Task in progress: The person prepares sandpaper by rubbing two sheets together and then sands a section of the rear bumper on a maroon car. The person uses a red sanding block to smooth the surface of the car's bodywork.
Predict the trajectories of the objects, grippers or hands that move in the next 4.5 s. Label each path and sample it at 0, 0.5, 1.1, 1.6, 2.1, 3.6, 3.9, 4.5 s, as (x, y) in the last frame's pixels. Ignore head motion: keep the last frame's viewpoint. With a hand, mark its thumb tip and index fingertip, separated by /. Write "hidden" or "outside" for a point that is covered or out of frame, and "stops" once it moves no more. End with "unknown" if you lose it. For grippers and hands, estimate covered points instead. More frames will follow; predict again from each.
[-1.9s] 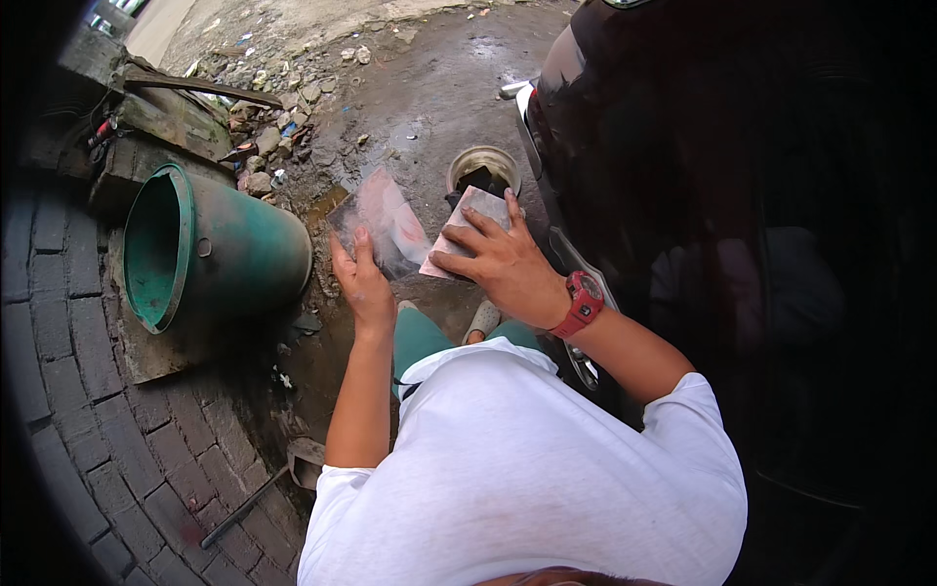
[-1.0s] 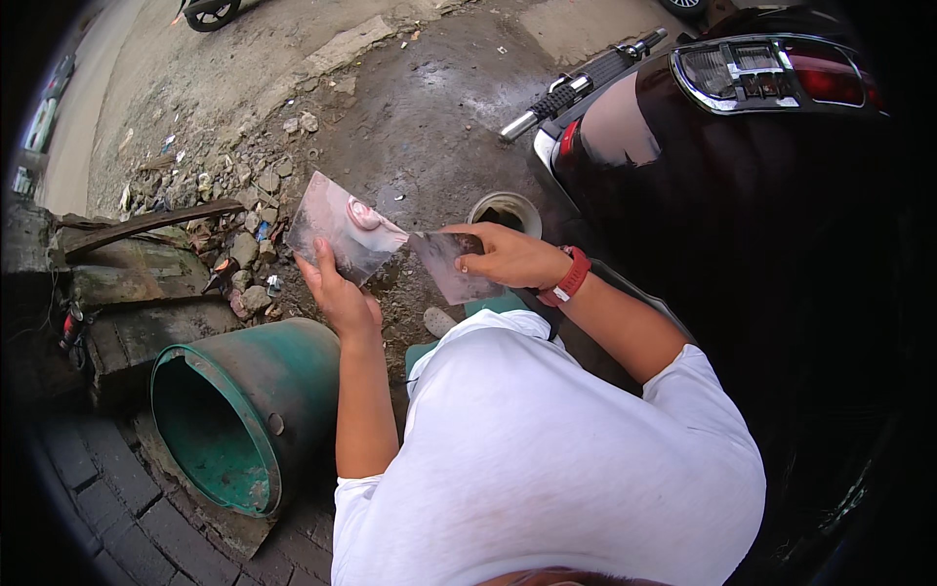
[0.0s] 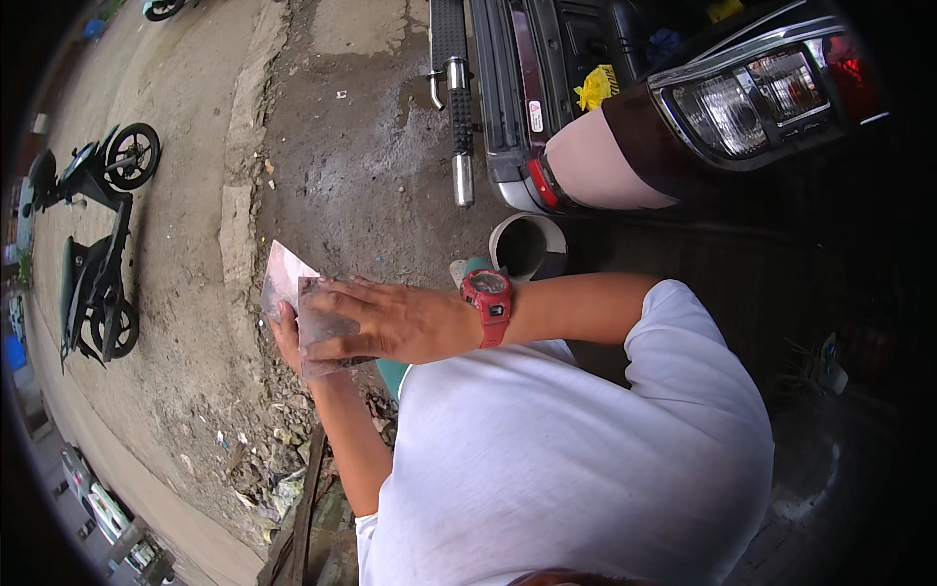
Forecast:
metal putty spreader with pink filler: (287, 281) (282, 208) (270, 207) (240, 177) (256, 213) (260, 210) (232, 193) (236, 198)
metal putty spreader with pink smears: (337, 325) (360, 190) (300, 223) (267, 273) (322, 206) (269, 232) (223, 261) (257, 243)
left hand: (281, 304)/(279, 286) (257, 204)/(265, 186) (247, 200)/(264, 180) (215, 176)/(231, 154) (230, 200)/(259, 176) (233, 205)/(250, 180) (215, 193)/(230, 176) (212, 194)/(229, 170)
right hand: (362, 335)/(315, 336) (343, 227)/(320, 201) (306, 263)/(274, 219) (269, 266)/(279, 227) (321, 237)/(325, 186) (282, 270)/(245, 235) (247, 294)/(197, 271) (248, 262)/(268, 213)

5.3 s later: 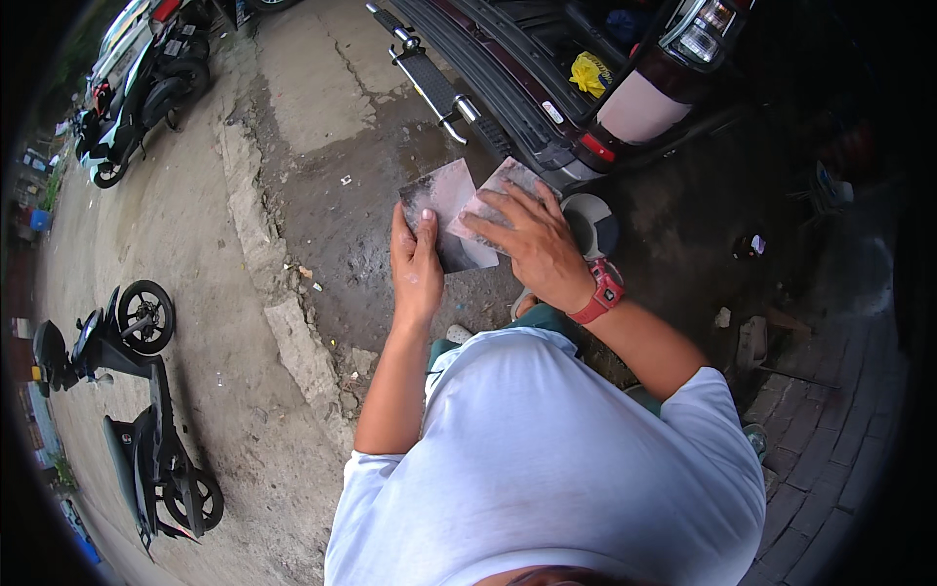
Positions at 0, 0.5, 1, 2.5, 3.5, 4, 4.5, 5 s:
metal putty spreader with pink filler: (445, 217) (432, 220) (426, 212) (426, 218) (433, 206) (427, 207) (430, 212) (443, 217)
metal putty spreader with pink smears: (502, 207) (491, 200) (480, 234) (525, 212) (485, 204) (482, 234) (496, 232) (519, 202)
left hand: (427, 216)/(411, 201) (409, 214)/(412, 198) (401, 213)/(404, 201) (405, 216)/(410, 198) (409, 206)/(409, 190) (405, 206)/(408, 195) (410, 215)/(397, 204) (421, 211)/(420, 192)
right hand: (514, 237)/(477, 219) (515, 229)/(477, 205) (511, 252)/(476, 223) (532, 199)/(520, 174) (505, 238)/(468, 214) (512, 256)/(472, 225) (507, 260)/(470, 249) (524, 235)/(502, 192)

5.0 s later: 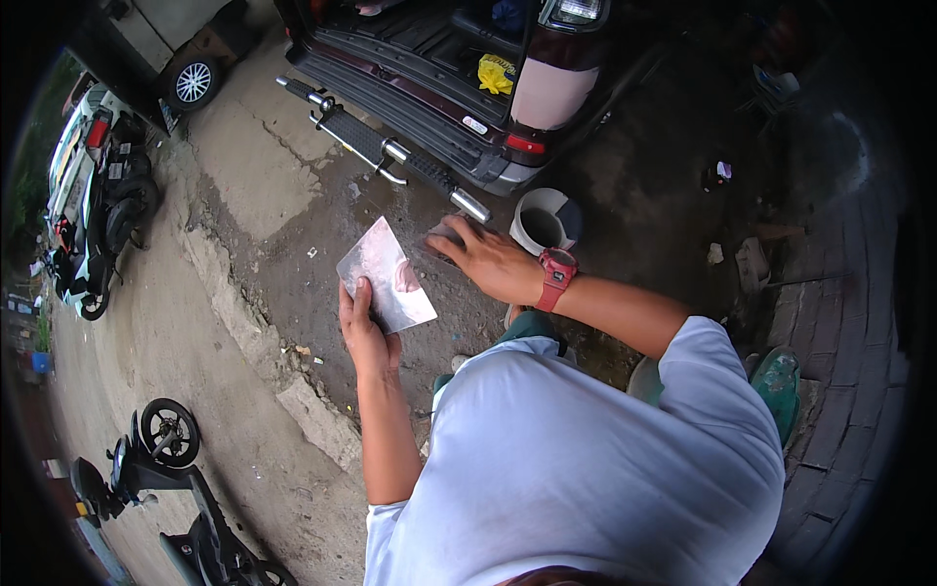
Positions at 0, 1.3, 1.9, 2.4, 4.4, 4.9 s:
metal putty spreader with pink filler: (385, 275) (489, 154) (473, 140) (433, 192) (365, 191) (388, 205)
metal putty spreader with pink smears: (449, 237) (545, 147) (551, 163) (481, 143) (416, 227) (474, 223)
left hand: (362, 278)/(359, 259) (477, 143)/(469, 139) (460, 132)/(453, 132) (406, 175)/(403, 172) (335, 192)/(339, 180) (367, 194)/(381, 183)
right hand: (465, 265)/(429, 235) (550, 169)/(531, 139) (556, 157)/(549, 142) (486, 180)/(454, 144) (417, 230)/(418, 202) (479, 230)/(475, 197)

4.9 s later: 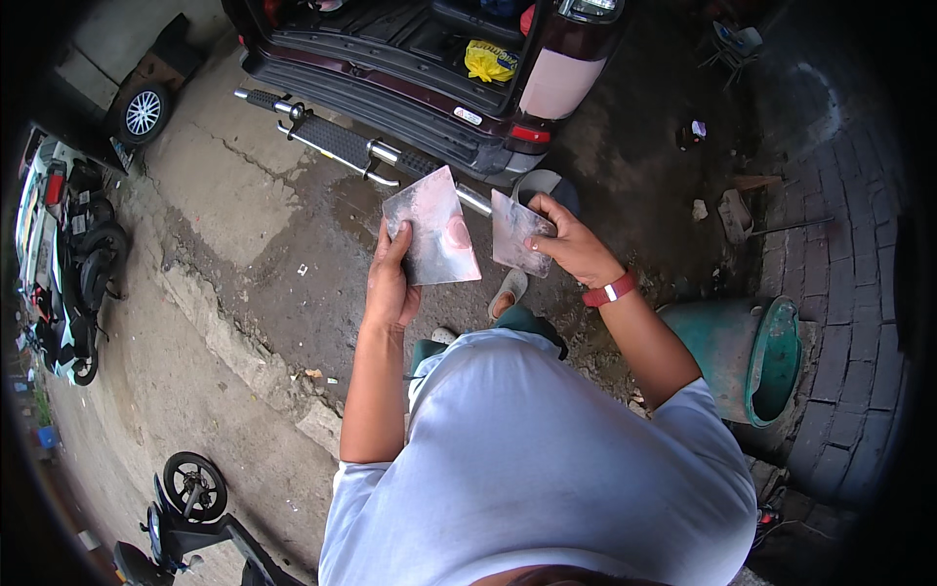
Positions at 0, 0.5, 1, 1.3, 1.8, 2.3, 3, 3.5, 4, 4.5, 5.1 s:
metal putty spreader with pink filler: (432, 229) (399, 209) (463, 163) (500, 137) (531, 134) (487, 96) (455, 112) (462, 112) (464, 107) (472, 103) (394, 99)
metal putty spreader with pink smears: (521, 234) (482, 220) (532, 173) (557, 157) (579, 140) (541, 152) (497, 151) (525, 141) (508, 136) (536, 142) (531, 151)
left hand: (409, 221)/(415, 204) (381, 210)/(378, 199) (453, 161)/(443, 156) (491, 129)/(473, 129) (519, 120)/(515, 116) (470, 82)/(469, 80) (448, 101)/(438, 93) (449, 93)/(454, 90) (454, 95)/(450, 89) (461, 86)/(467, 83) (382, 88)/(391, 90)
right hand: (528, 241)/(518, 207) (498, 262)/(448, 254) (536, 221)/(506, 179) (554, 183)/(530, 167) (583, 159)/(578, 126) (540, 150)/(537, 130) (475, 174)/(461, 144) (517, 166)/(506, 127) (497, 157)/(476, 125) (523, 163)/(517, 124) (531, 154)/(544, 139)

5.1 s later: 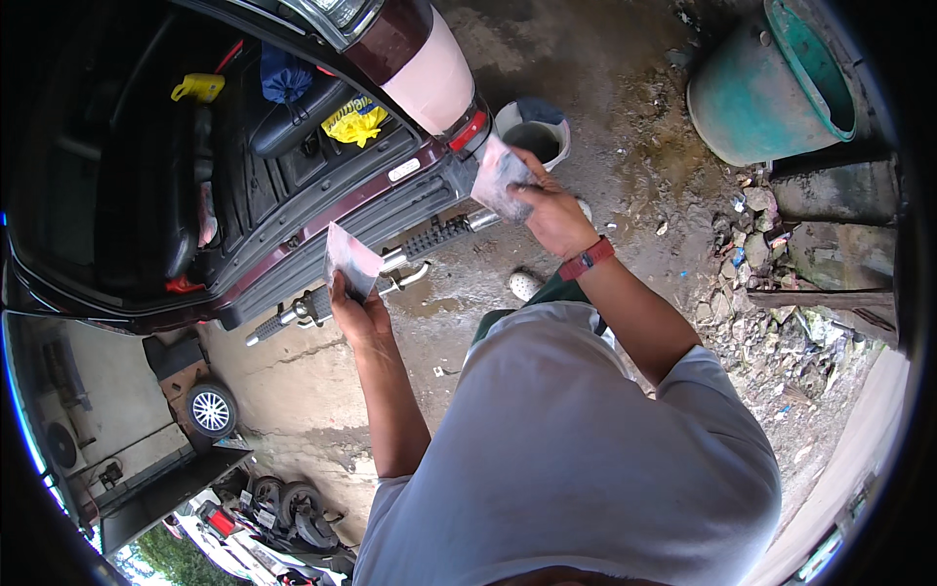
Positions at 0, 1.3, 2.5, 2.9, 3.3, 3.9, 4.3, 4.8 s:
metal putty spreader with pink filler: (351, 264) (391, 306) (393, 313) (397, 310) (396, 311) (399, 306) (394, 307) (387, 283)
metal putty spreader with pink smears: (504, 180) (443, 77) (463, 80) (431, 68) (440, 82) (426, 75) (439, 92) (460, 100)
left hand: (333, 273)/(338, 260) (373, 310)/(377, 299) (376, 316)/(379, 306) (376, 313)/(382, 304) (377, 312)/(382, 306) (382, 309)/(388, 304) (375, 308)/(381, 303) (366, 287)/(372, 279)
right hand: (508, 186)/(498, 153) (428, 122)/(408, 108) (452, 125)/(436, 111) (418, 117)/(395, 103) (427, 129)/(407, 116) (410, 123)/(390, 107) (425, 138)/(407, 123) (443, 142)/(428, 127)

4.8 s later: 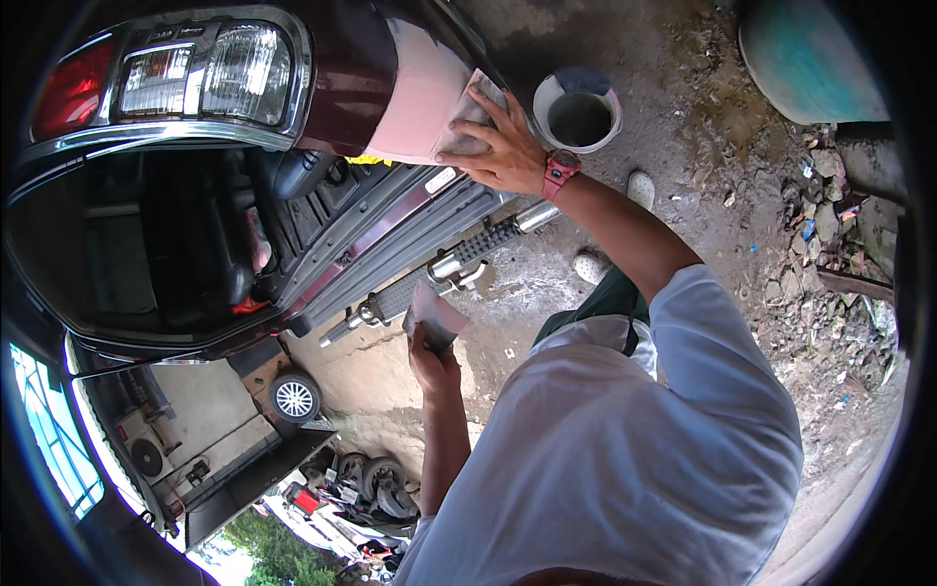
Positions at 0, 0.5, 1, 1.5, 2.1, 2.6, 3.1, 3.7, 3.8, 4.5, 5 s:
metal putty spreader with pink filler: (435, 316) (449, 284) (426, 272) (397, 277) (470, 335) (466, 338) stops
metal putty spreader with pink smears: (474, 119) (501, 260) (477, 278) (497, 273) (454, 105) (443, 101) (431, 104) (418, 105) (421, 107) (472, 117) (422, 99)
left hand: (414, 325)/(421, 312) (430, 290)/(420, 271) (408, 282)/(402, 258) (373, 291)/(364, 269) (454, 344)/(455, 327) (449, 346)/(453, 331) (449, 341)/(449, 326) (447, 335)/(449, 320) (444, 333)/(446, 318) (441, 338)/(443, 325) (445, 342)/(447, 328)
right hand: (466, 169)/(442, 161) (508, 287)/(466, 284) (503, 290)/(455, 289) (524, 286)/(470, 302) (452, 161)/(421, 150) (444, 158)/(410, 158) (432, 160)/(399, 158) (422, 162)/(391, 161) (424, 162)/(394, 160) (470, 165)/(446, 164) (428, 151)/(394, 151)

